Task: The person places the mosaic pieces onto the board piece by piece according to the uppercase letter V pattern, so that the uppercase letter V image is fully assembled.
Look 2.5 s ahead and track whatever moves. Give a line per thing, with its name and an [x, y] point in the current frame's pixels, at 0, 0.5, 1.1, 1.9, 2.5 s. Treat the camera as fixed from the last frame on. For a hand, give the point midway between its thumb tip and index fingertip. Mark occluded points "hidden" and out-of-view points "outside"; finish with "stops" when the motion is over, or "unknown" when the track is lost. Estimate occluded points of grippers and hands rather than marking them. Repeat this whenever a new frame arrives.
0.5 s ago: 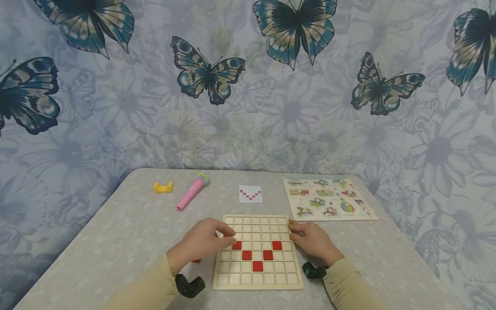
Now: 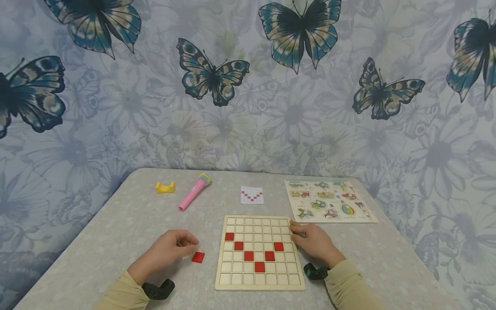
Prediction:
red square mosaic tile: [198, 257] [199, 257] [198, 257] [205, 249] [256, 235]
left hand: [192, 246] [193, 256] [192, 252] [199, 245] [246, 231]

